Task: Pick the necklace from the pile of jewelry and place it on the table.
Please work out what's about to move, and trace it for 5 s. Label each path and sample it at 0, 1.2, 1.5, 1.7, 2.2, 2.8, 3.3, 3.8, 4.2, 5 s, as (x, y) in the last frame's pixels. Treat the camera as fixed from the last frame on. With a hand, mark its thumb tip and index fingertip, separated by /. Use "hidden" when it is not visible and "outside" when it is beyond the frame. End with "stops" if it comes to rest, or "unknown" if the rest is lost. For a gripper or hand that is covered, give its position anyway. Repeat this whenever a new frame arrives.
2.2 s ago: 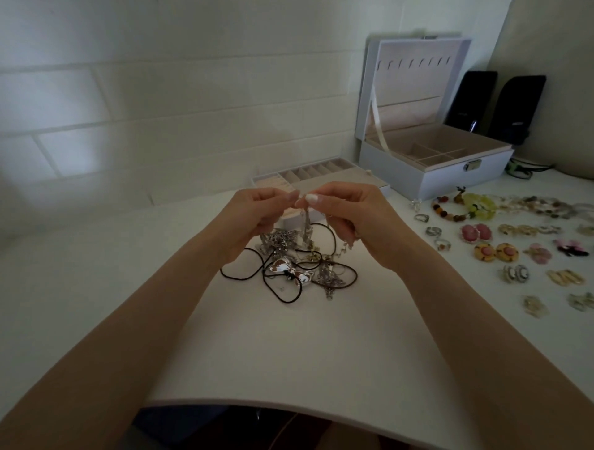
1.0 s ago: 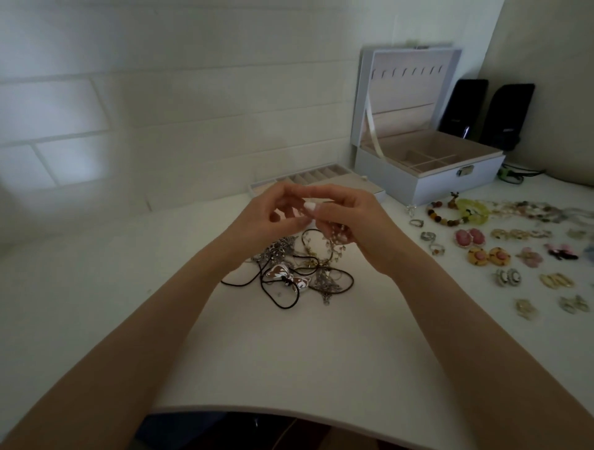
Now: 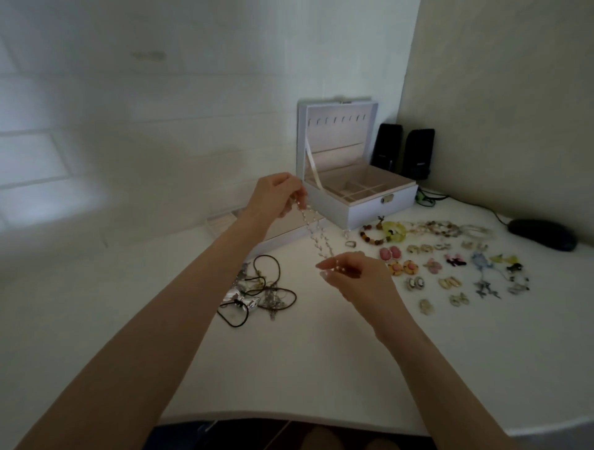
gold and pearl beaded necklace: (318, 237) (348, 266) (350, 269) (353, 270) (337, 268) stops
brown cord necklace with gold pendant: (272, 286) (272, 286) (272, 286) (272, 286) (272, 286) (272, 286) (265, 282) (276, 267) (257, 247) (239, 237)
tangle of silver chains: (242, 274) (242, 274) (242, 274) (242, 274) (235, 272) (228, 271) (220, 265) (214, 271) stops
left hand: (298, 187)/(306, 196) (323, 231)/(326, 233) (334, 235)/(329, 232) (336, 232)/(329, 229) (282, 259)/(277, 250) (232, 290)/(246, 269) (222, 266)/(236, 263) (261, 243)/(263, 248) (219, 213)/(227, 220) (213, 207)/(222, 211)
right hand: (320, 271)/(317, 267) (357, 287)/(356, 293) (353, 289)/(360, 293) (355, 286)/(362, 288) (302, 267)/(301, 265) (273, 271)/(271, 269) (271, 276)/(271, 277) (263, 253)/(264, 243) (265, 262)/(260, 262) (243, 247)/(230, 251)

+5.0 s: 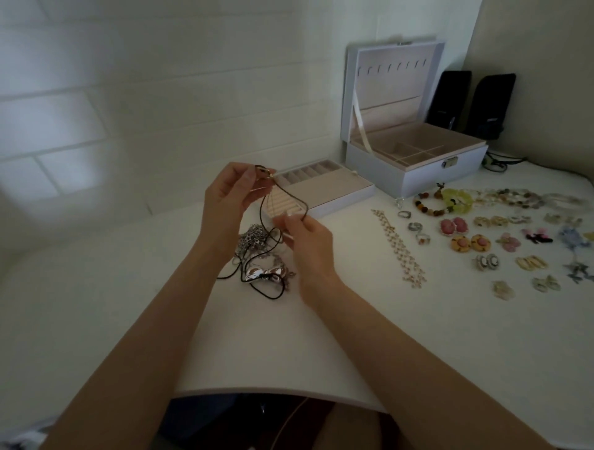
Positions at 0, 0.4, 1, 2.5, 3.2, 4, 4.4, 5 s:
brown cord necklace with gold pendant: (282, 206) (292, 201) (298, 215) (329, 251) (330, 256) (321, 247) (323, 249) (323, 238)
left hand: (253, 172)/(263, 176) (238, 169)/(246, 174) (231, 177)/(238, 184) (309, 222)/(312, 218) (307, 220)/(308, 206) (299, 211)/(303, 207) (294, 208)/(311, 207) (299, 209)/(300, 214)
right hand: (285, 217)/(273, 221) (324, 200)/(310, 203) (331, 218)/(326, 219) (305, 229)/(300, 222) (305, 228)/(306, 234) (306, 230)/(304, 220) (310, 227)/(309, 229) (307, 232)/(305, 233)

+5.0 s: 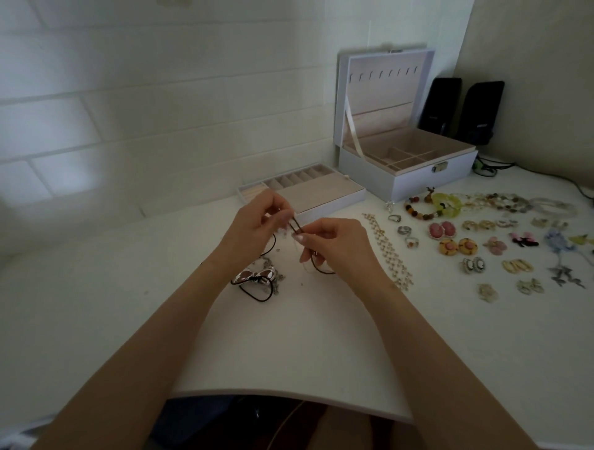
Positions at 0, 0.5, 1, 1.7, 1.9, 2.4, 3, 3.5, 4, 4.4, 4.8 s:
brown cord necklace with gold pendant: (305, 241) (312, 251) (297, 229) (311, 244) (322, 246) (353, 280) (352, 226) (344, 226) (339, 222) (339, 229) (362, 246)
left hand: (289, 213)/(289, 217) (300, 220)/(304, 215) (270, 202)/(273, 200) (265, 201)/(269, 199) (280, 196)/(283, 196) (362, 231)/(367, 227) (332, 168)/(332, 167) (303, 180)/(305, 179) (297, 173)/(298, 171) (301, 178)/(301, 175) (327, 191)/(332, 185)
right hand: (297, 235)/(295, 237) (294, 230)/(286, 229) (300, 230)/(292, 251) (332, 264)/(326, 287) (344, 279)/(335, 286) (350, 243)/(362, 211) (355, 237)/(342, 239) (376, 242)/(364, 244) (379, 245)/(368, 243) (373, 263)/(375, 256) (390, 293)/(391, 285)

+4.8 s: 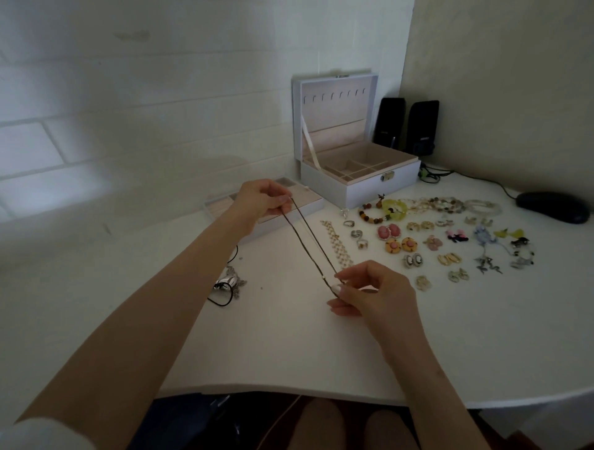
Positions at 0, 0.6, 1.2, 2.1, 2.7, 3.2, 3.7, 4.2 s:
brown cord necklace with gold pendant: (313, 249) (322, 260) (324, 258) (319, 261) stops
black cord necklace with silver pendant: (223, 286) (223, 286) (223, 286) (223, 286) (208, 288) stops
left hand: (285, 202)/(288, 196) (309, 217)/(310, 218) (317, 217)/(314, 216) (217, 267)/(213, 255) (197, 276)/(193, 264) (205, 252)/(196, 251) (204, 227)/(201, 232) (213, 229)/(207, 234)
right hand: (337, 289)/(337, 281) (329, 291)/(335, 297) (330, 285)/(337, 280) (232, 259)/(233, 256) (211, 286)/(223, 279) (225, 257)/(221, 255) (211, 246)/(216, 238) (232, 229)/(234, 233)

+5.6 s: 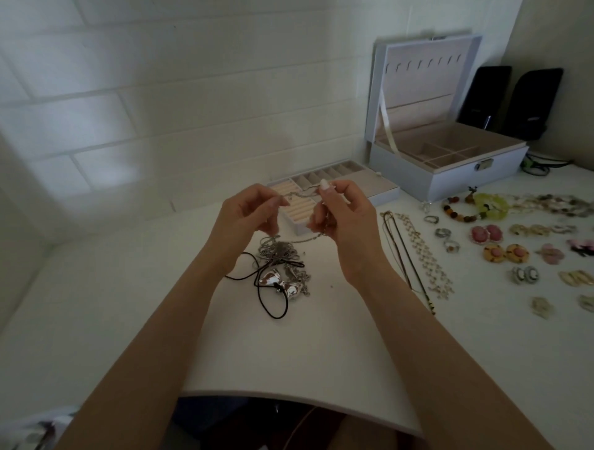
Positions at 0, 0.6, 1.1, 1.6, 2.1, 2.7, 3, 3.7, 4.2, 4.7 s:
thin silver chain necklace: (304, 199) (295, 203) (316, 237) (310, 244) (303, 245) (291, 238) (298, 231) (290, 240) (291, 232) (309, 223)
tangle of silver chains: (278, 250) (265, 237) (283, 251) (278, 248) (277, 242) (278, 244) (282, 244) (281, 247) (284, 246) (286, 252)
left hand: (277, 203)/(285, 207) (246, 182)/(271, 216) (291, 238)/(289, 236) (279, 246)/(272, 241) (279, 230)/(279, 226) (281, 218)/(277, 222) (285, 232)/(283, 230) (281, 223)/(279, 219) (283, 222)/(282, 218) (282, 228)/(283, 229)
right hand: (322, 186)/(320, 196) (318, 189)/(317, 196) (310, 205)/(313, 211) (323, 207)/(322, 215) (321, 238)/(317, 229) (296, 238)/(294, 236) (307, 220)/(307, 223) (301, 240)/(295, 234) (296, 230)/(301, 236) (318, 208)/(327, 215)

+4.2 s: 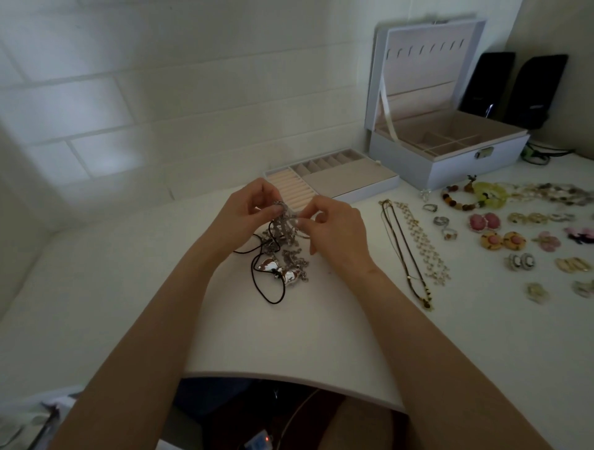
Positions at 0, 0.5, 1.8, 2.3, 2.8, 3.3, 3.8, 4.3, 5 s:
thin silver chain necklace: (290, 219) (307, 210) (318, 186) (313, 186) (319, 190) (328, 201) (351, 182) (323, 203) (314, 202)
black cord necklace with silver pendant: (270, 266) (270, 266) (274, 262) (275, 254) (274, 250) (274, 252) (271, 253) (272, 263) (272, 263)
left hand: (281, 209)/(281, 205) (281, 215)/(282, 216) (279, 221)/(294, 213) (282, 208)/(283, 205) (260, 186)/(260, 198) (268, 179)/(269, 196) (217, 181)/(228, 190) (267, 200)/(265, 207) (300, 195)/(307, 195)
right hand: (294, 218)/(299, 223) (316, 195)/(325, 202) (328, 170)/(332, 173) (333, 168)/(335, 169) (346, 176)/(346, 176) (343, 179)/(343, 180) (350, 176)/(350, 177) (326, 184)/(329, 187) (310, 196)/(313, 191)

